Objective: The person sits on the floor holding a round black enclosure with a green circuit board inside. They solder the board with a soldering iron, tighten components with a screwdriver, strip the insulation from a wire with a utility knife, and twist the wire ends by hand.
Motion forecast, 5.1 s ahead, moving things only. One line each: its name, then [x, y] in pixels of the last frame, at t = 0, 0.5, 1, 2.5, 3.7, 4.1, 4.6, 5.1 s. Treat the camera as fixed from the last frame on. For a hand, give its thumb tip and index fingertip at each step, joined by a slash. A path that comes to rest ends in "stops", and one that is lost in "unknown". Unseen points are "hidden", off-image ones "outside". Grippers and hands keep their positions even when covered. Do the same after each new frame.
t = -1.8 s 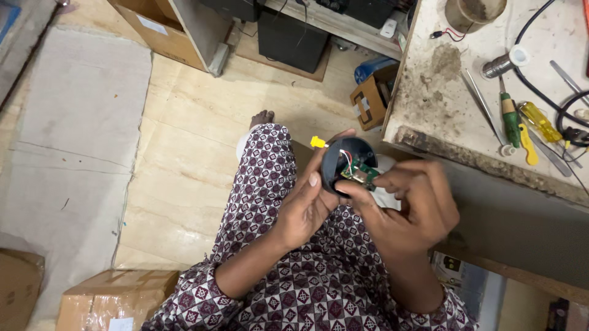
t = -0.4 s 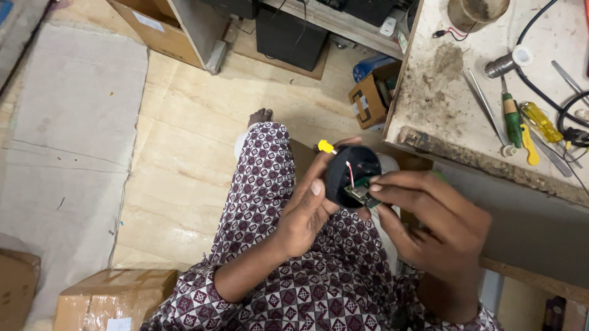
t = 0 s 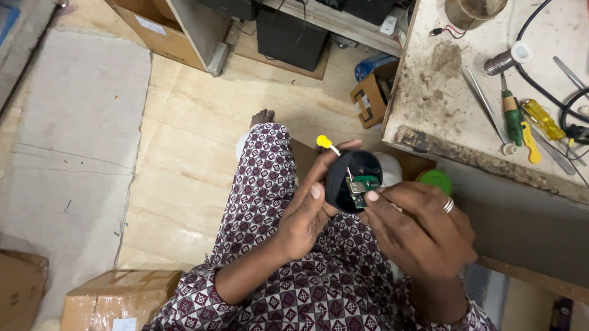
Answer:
round black enclosure: [353, 181] [355, 190] [357, 192] [363, 195] [366, 202] [365, 201] [362, 203] [355, 210]
green circuit board: [363, 188] [364, 196] [363, 199] [364, 197] [364, 202] [363, 202] [361, 202] [352, 211]
wire with yellow connector: [325, 143] [342, 147] [349, 150] [374, 142] [369, 152] [365, 148] [371, 148] [375, 158]
left hand: [315, 182]/[348, 146] [313, 183]/[352, 161] [311, 177]/[357, 170] [322, 175]/[370, 176] [325, 180]/[372, 184] [324, 189]/[364, 186] [334, 204]/[356, 217] [354, 223]/[367, 201]
right hand: [365, 196]/[372, 192] [356, 210]/[371, 210] [366, 216]/[374, 212] [377, 227]/[374, 209] [376, 236]/[371, 217] [374, 235]/[366, 216] [362, 231]/[366, 213] [352, 241]/[370, 234]

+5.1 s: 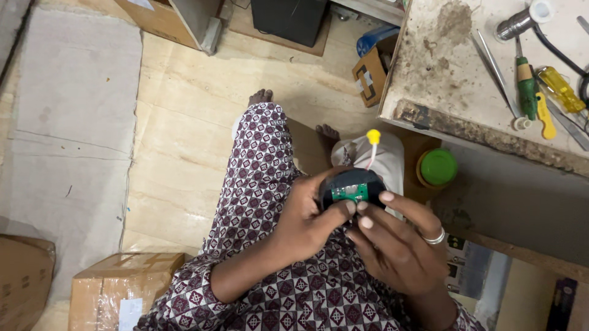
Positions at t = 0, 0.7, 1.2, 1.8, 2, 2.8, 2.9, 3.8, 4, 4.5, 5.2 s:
round black enclosure: [352, 193] [352, 204] [353, 209] [355, 209] [356, 210] [354, 210] [353, 210] [344, 209] [344, 209] [348, 209] [351, 211]
green circuit board: [350, 194] [350, 203] [351, 208] [354, 208] [354, 208] [350, 203] [349, 202] [335, 201] [335, 201] [339, 202] [340, 201]
wire with yellow connector: [374, 137] [381, 157] [388, 156] [386, 153] [383, 155] [392, 155] [394, 155] [385, 168] [388, 170] [390, 171] [388, 178]
left hand: [352, 206]/[366, 183] [347, 213]/[367, 197] [348, 217]/[367, 203] [349, 216]/[366, 204] [350, 216]/[367, 204] [366, 215]/[369, 203] [369, 216]/[366, 196] [355, 208]/[350, 198] [355, 208]/[350, 197] [362, 208]/[355, 197] [362, 207]/[358, 198]
right hand: [349, 225]/[367, 217] [409, 187]/[396, 152] [398, 163]/[385, 144] [388, 167]/[383, 139] [384, 170]/[378, 143] [391, 169]/[387, 143] [392, 169]/[390, 142] [380, 182]/[383, 156] [381, 182]/[387, 157] [378, 185]/[391, 160] [380, 187]/[389, 170]

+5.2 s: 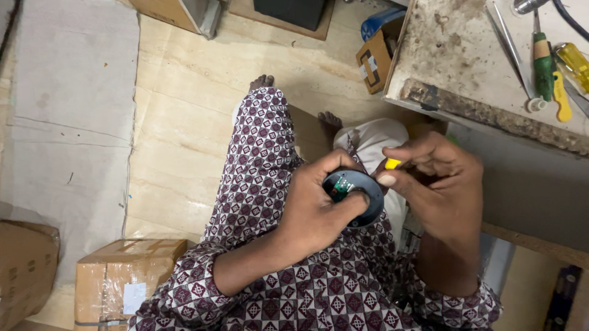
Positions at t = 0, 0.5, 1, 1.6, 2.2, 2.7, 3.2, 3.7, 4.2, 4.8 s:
round black enclosure: [353, 198] [359, 189] [356, 192] [352, 201] [361, 195] [363, 191] [360, 194] [362, 196] [364, 191] [365, 183]
green circuit board: [342, 188] [349, 179] [346, 183] [349, 204] [353, 187] [356, 185] [353, 186] [351, 188] [354, 183] [367, 184]
wire with yellow connector: [392, 164] [390, 152] [413, 158] [419, 190] [420, 172] [418, 171] [415, 171] [413, 171] [410, 161] [407, 149]
left hand: [365, 194]/[361, 185] [373, 186]/[372, 173] [370, 194]/[366, 182] [362, 207]/[358, 191] [374, 201]/[375, 183] [375, 197]/[380, 171] [373, 200]/[377, 173] [374, 197]/[372, 181] [376, 192]/[373, 175] [370, 188]/[378, 160]
right hand: [383, 173]/[393, 156] [385, 162]/[391, 145] [401, 169]/[407, 139] [389, 196]/[391, 180] [402, 186]/[397, 181] [406, 179]/[400, 175] [403, 181]/[397, 177] [396, 186]/[388, 184] [399, 174]/[391, 181] [403, 159]/[395, 150]

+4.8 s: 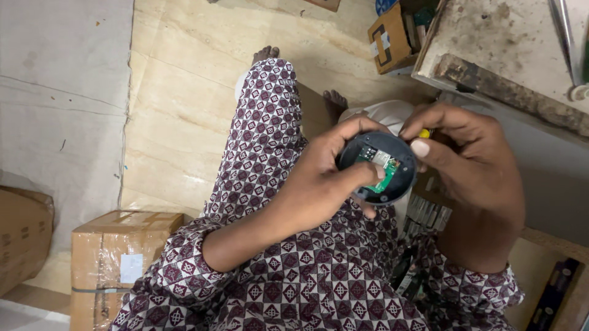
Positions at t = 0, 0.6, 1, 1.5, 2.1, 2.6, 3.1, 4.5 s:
round black enclosure: [376, 167] [376, 168] [374, 169] [375, 169] [371, 172] [353, 154] [338, 145] [412, 106]
green circuit board: [378, 169] [378, 170] [377, 171] [377, 172] [374, 174] [356, 158] [338, 146] [410, 107]
wire with yellow connector: [423, 134] [424, 138] [422, 143] [425, 148] [417, 137] [381, 114] [371, 102] [428, 51]
left hand: [382, 173]/[391, 144] [381, 170]/[392, 130] [376, 175]/[392, 126] [377, 177]/[392, 128] [379, 172]/[393, 148] [345, 152]/[366, 130] [329, 143]/[353, 122] [406, 100]/[422, 73]
right hand: [418, 145]/[410, 134] [420, 147]/[409, 139] [419, 152]/[408, 144] [419, 156]/[409, 154] [420, 139]/[416, 125] [536, 134]/[532, 117] unknown

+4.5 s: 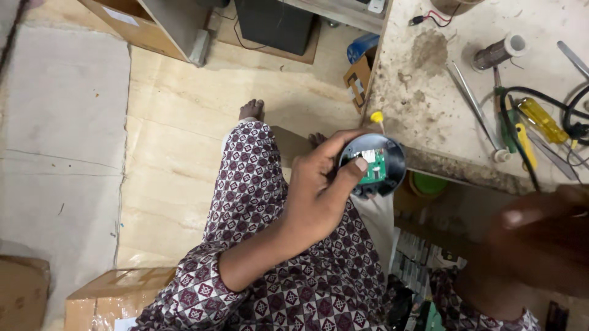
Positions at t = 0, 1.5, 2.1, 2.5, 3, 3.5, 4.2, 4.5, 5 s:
round black enclosure: [372, 165] [384, 175] stops
green circuit board: [370, 166] [383, 178] stops
wire with yellow connector: [377, 118] [385, 115] [386, 117] [392, 114] stops
left hand: [365, 161]/[376, 135] [374, 173]/[388, 151] [373, 175]/[390, 149] [374, 172]/[388, 144] [376, 172]/[388, 146] [374, 175]/[389, 151] stops
right hand: [527, 224]/[515, 231] [505, 236]/[491, 217] [521, 264]/[517, 238] [488, 229]/[471, 221] [524, 256]/[519, 225] [525, 253]/[515, 229] [518, 270]/[516, 240] [501, 260]/[509, 233] [504, 258]/[507, 231]

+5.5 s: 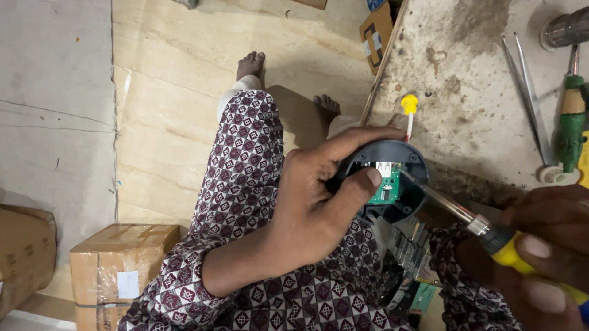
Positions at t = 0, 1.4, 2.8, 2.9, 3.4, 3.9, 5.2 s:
round black enclosure: [385, 180] [383, 180] [382, 181] [376, 184] [414, 215] [414, 202] [402, 202]
green circuit board: [384, 183] [383, 183] [382, 183] [375, 184] [412, 216] [413, 202] [401, 203]
wire with yellow connector: [410, 105] [408, 106] [411, 109] [397, 113] [425, 144] [427, 161] hidden
yellow and blue soldering iron: [499, 243] [500, 243] [564, 251] outside [586, 191] [586, 263] [459, 269]
left hand: [375, 172]/[395, 145] [375, 173]/[397, 143] [373, 175]/[382, 105] [365, 183]/[376, 116] [404, 218]/[431, 150] [397, 202]/[431, 154] [395, 201]/[408, 148]
right hand: [515, 265]/[529, 253] [522, 269]/[522, 243] [551, 277]/[545, 241] [564, 281]/[551, 240] [564, 273]/[534, 231] outside/[525, 228] [486, 289]/[501, 275]

